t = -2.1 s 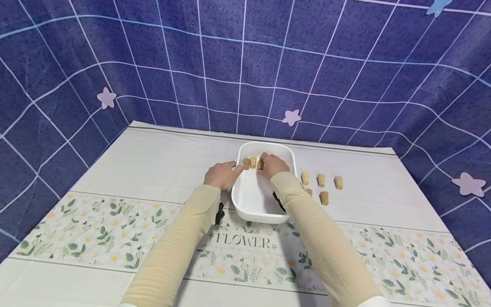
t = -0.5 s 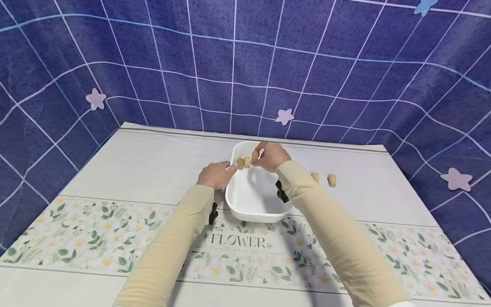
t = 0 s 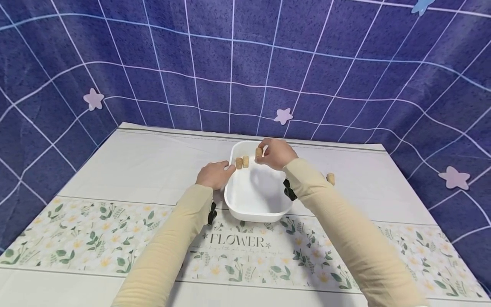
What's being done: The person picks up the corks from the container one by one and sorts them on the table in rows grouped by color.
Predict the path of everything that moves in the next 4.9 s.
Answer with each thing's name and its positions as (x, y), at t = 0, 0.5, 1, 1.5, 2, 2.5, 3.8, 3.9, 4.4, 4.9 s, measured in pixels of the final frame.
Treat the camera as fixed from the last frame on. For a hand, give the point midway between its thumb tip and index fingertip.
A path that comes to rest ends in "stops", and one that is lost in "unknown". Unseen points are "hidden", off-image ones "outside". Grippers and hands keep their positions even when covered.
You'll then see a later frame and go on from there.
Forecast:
brown cork: (259, 153) (270, 152) (281, 154) (295, 158) (309, 161) (323, 171) (333, 196) stops
right hand: (252, 156) (264, 153) (275, 155) (290, 159) (303, 164) (316, 174) (329, 200) stops

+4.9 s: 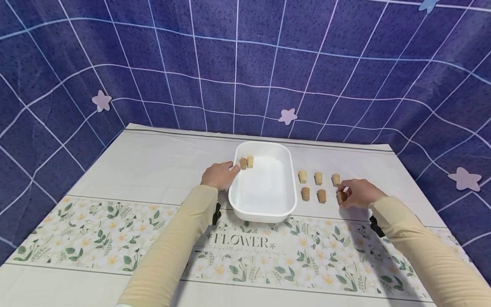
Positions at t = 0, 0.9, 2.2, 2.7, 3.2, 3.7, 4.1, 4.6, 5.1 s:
right hand: (335, 201) (334, 201) (335, 191) (329, 181) (317, 171) (301, 165) (287, 162) (263, 161) (250, 164)

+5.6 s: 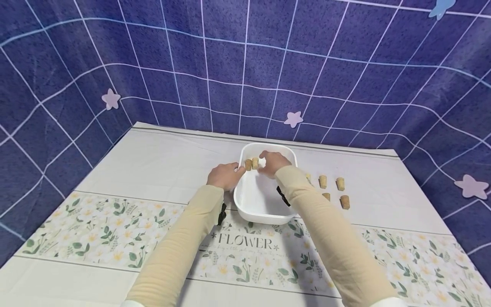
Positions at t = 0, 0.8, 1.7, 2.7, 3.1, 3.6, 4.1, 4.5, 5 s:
light beige cork: (255, 163) (255, 164) (255, 166) (258, 166) (258, 164) (260, 162) (263, 160) (268, 157) (281, 157)
right hand: (254, 163) (251, 164) (252, 169) (255, 168) (255, 166) (255, 164) (258, 162) (264, 159) (276, 158)

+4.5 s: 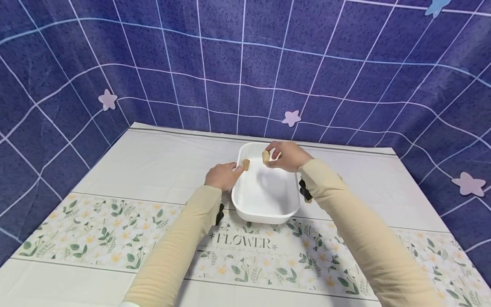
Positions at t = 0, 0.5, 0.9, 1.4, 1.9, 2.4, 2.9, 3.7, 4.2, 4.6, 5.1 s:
light beige cork: (265, 157) (278, 156) (288, 160) (304, 164) (322, 169) (335, 173) (346, 181) (358, 195) (361, 201) stops
right hand: (261, 158) (274, 158) (283, 162) (299, 166) (316, 171) (329, 176) (342, 183) (355, 197) (358, 204) stops

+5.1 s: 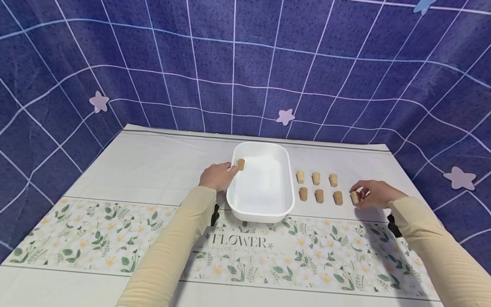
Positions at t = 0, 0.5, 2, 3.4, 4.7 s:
light beige cork: (354, 198) (354, 194) (348, 182) stops
right hand: (350, 201) (349, 198) (341, 176) (284, 156) (247, 165)

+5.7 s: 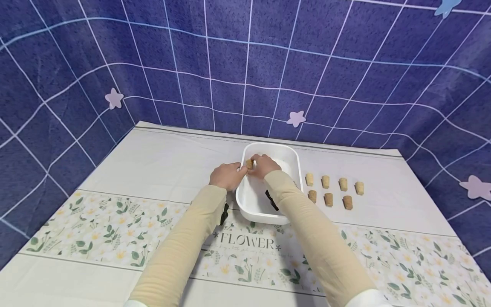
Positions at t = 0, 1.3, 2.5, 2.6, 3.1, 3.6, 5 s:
brown cork: (250, 165) (257, 167) (273, 156) (277, 156) (300, 161) (332, 169) hidden
right hand: (245, 165) (252, 168) (268, 158) (272, 158) (295, 162) (327, 172) unknown

